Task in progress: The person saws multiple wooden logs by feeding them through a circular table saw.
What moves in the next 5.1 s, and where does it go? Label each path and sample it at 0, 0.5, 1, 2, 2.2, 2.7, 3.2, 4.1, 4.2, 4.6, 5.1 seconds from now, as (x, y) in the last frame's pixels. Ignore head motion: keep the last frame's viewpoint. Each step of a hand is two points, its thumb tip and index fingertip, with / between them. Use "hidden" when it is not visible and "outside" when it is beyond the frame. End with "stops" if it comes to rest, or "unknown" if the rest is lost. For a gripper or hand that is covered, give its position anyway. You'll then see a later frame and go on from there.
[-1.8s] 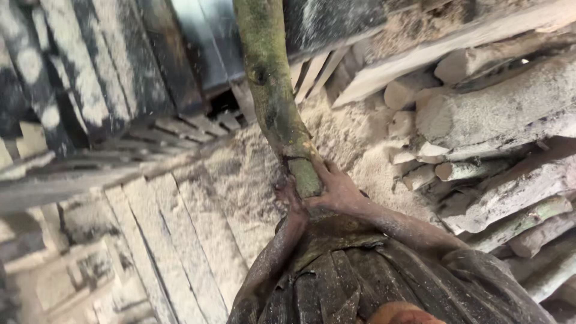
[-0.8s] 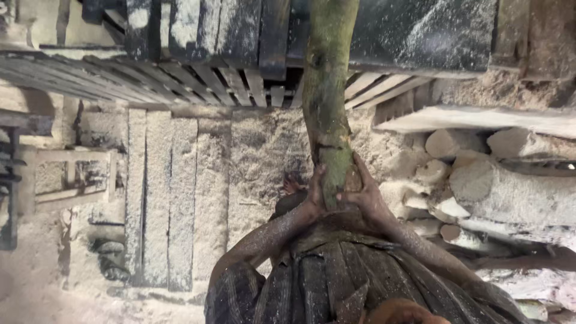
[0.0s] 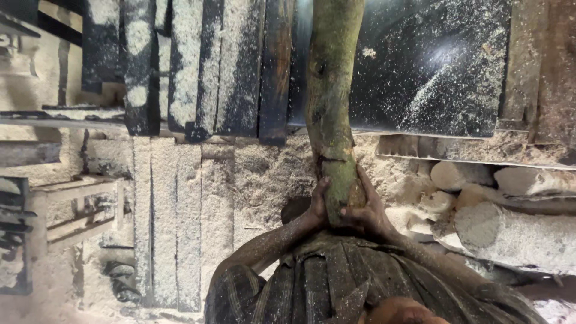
curved olive-green log: (329, 95) (326, 50) (327, 11) (377, 83) (366, 133) (341, 171) (333, 155) (338, 128) (338, 124) (338, 92) (335, 66)
left hand: (325, 180)/(347, 176) (324, 120)/(352, 122) (322, 68)/(338, 72) (356, 154)/(371, 154) (331, 201)/(341, 196) (308, 284)/(307, 253) (313, 293)/(296, 244) (308, 252)/(300, 224) (307, 243)/(300, 216) (308, 205)/(300, 182) (303, 169)/(296, 146)
right hand: (343, 215)/(360, 168) (343, 152)/(357, 108) (345, 91)/(357, 55) (385, 182)/(405, 140) (387, 173)/(392, 166) (333, 202)/(364, 177) (324, 195)/(356, 168) (342, 156)/(361, 145) (343, 149)/(362, 137) (347, 114)/(360, 103) (344, 81)/(359, 72)

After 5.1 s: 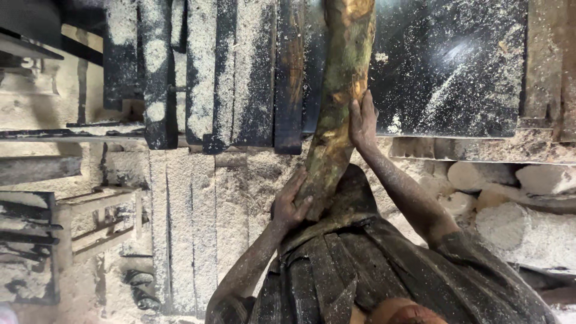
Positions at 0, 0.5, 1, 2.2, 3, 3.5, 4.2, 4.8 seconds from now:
curved olive-green log: (344, 86) (344, 58) (331, 38) (388, 19) (342, 188) (325, 160) (324, 73) (326, 50)
left hand: (312, 196)/(304, 171) (313, 151)/(306, 129) (303, 83)/(298, 72) (291, 137)/(267, 121) (328, 316)/(315, 267) (312, 289)/(304, 247) (314, 198)/(304, 165) (318, 192)/(298, 159)
right hand: (354, 100)/(369, 89) (357, 58)/(370, 48) (357, 27)/(364, 10) (406, 28)/(448, 3) (320, 249)/(351, 210) (306, 222)/(337, 183) (307, 134)/(338, 96) (298, 152)/(331, 124)

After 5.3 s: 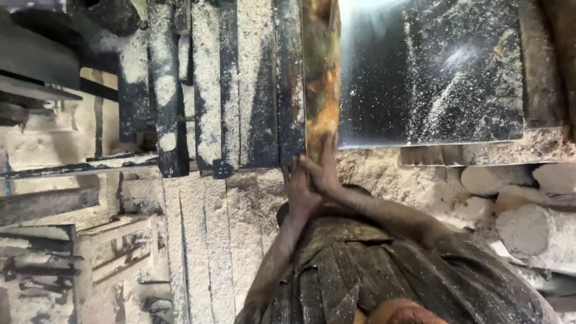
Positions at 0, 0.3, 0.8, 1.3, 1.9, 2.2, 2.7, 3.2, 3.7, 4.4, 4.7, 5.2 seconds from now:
curved olive-green log: (321, 67) (353, 54) outside outside hidden hidden hidden hidden hidden hidden hidden hidden
thick brown log with white lichen spots: (563, 45) (563, 45) outside (505, 90) (434, 130) (393, 185) (356, 202) (351, 171) (344, 142) (329, 119) (326, 94) (327, 86)
left hand: (321, 176)/(305, 154) (331, 129)/(319, 103) (335, 99)/(301, 87) (387, 137)/(361, 113) (410, 174)/(388, 154) (386, 272)/(378, 251) (358, 305)/(352, 279) (360, 272)/(351, 251) (349, 240)/(347, 224) (332, 185)/(319, 172) (327, 158)/(318, 153) (319, 159)/(315, 144)
right hand: (303, 157)/(334, 132) (362, 100)/(371, 84) outside (543, 162)/(575, 138) (432, 197)/(440, 169) (408, 266)/(402, 234) (367, 304)/(397, 252) (364, 269)/(388, 218) (356, 238)/(380, 188) (339, 188)/(360, 142) (339, 158)/(355, 119) (339, 141)/(362, 111)

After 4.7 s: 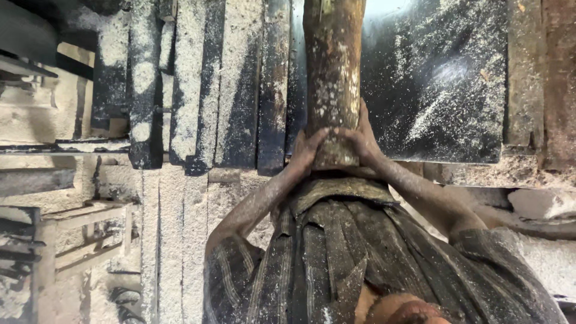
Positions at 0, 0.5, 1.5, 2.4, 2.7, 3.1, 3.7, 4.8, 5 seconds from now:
thick brown log with white lichen spots: (334, 72) (336, 63) hidden (378, 9) (394, 70) (349, 147) (339, 144) (339, 79) (337, 66)
left hand: (324, 133)/(315, 130) (316, 132)/(314, 119) (277, 95)/(258, 82) (250, 109)/(233, 100) (279, 126)/(261, 114) (328, 217)/(327, 202) (323, 224)/(314, 200) (324, 140)/(316, 127) (324, 115)/(321, 105)
right hand: (336, 133)/(359, 99) (339, 117)/(366, 93) outside outside (369, 87)/(414, 40) (331, 226)/(366, 183) (327, 235)/(359, 194) (334, 140)/(363, 103) (332, 114)/(362, 80)

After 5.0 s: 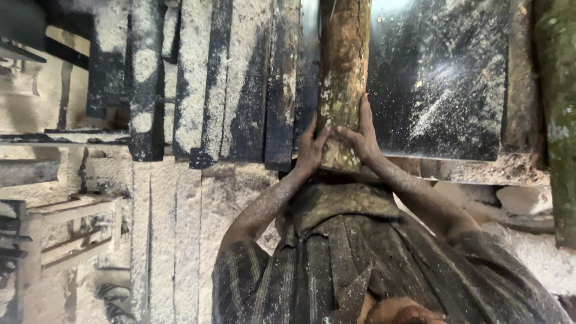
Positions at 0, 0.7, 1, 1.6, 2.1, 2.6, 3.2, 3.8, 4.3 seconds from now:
thick brown log with white lichen spots: (344, 76) (343, 63) (340, 46) (369, 57) (395, 68) (377, 166) (315, 174) (316, 119) (318, 66)
narrow dark wooden spacer board: (283, 86) (283, 86) (283, 86) (276, 95) hidden hidden hidden hidden hidden
left hand: (329, 128)/(324, 115) (322, 117)/(316, 100) (318, 114)/(313, 104) (275, 174)/(256, 173) (289, 176)/(299, 184) (338, 213)/(351, 217) (282, 266)/(279, 230) (303, 204)/(284, 176) (302, 112)/(289, 91)
right hand: (337, 126)/(368, 92) (348, 106)/(366, 87) (350, 57)/(366, 38) (308, 110)/(306, 92) (292, 127)/(300, 86) (363, 158)/(410, 123) (298, 177)/(336, 141) (316, 202)/(331, 149) (319, 147)/(336, 93)

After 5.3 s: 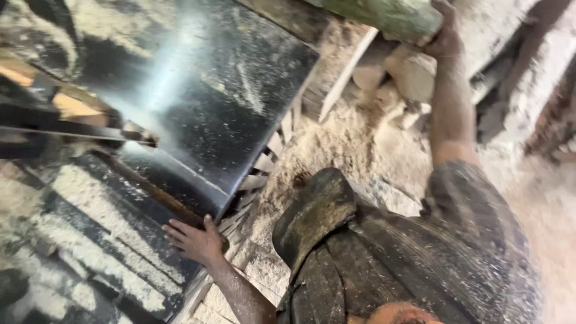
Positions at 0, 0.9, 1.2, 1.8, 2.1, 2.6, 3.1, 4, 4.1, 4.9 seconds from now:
straight green mossy log: (387, 14) outside outside (295, 311) outside outside outside outside outside outside
left hand: (208, 214)/(168, 222) (274, 283)/(254, 286) (284, 288)/(265, 284) (318, 255)/(302, 245) (362, 297)/(339, 280) outside/(333, 310) outside/(311, 305) (277, 288)/(264, 272) (262, 287)/(256, 271) (196, 250)/(199, 247)
right hand: (369, 35)/(371, 20) outside/(228, 314) (277, 311)/(255, 294) (333, 269)/(306, 231) (348, 308)/(328, 250) outside/(333, 272) outside/(303, 267) (258, 290)/(243, 236) (247, 282)/(230, 233) (178, 251)/(165, 209)

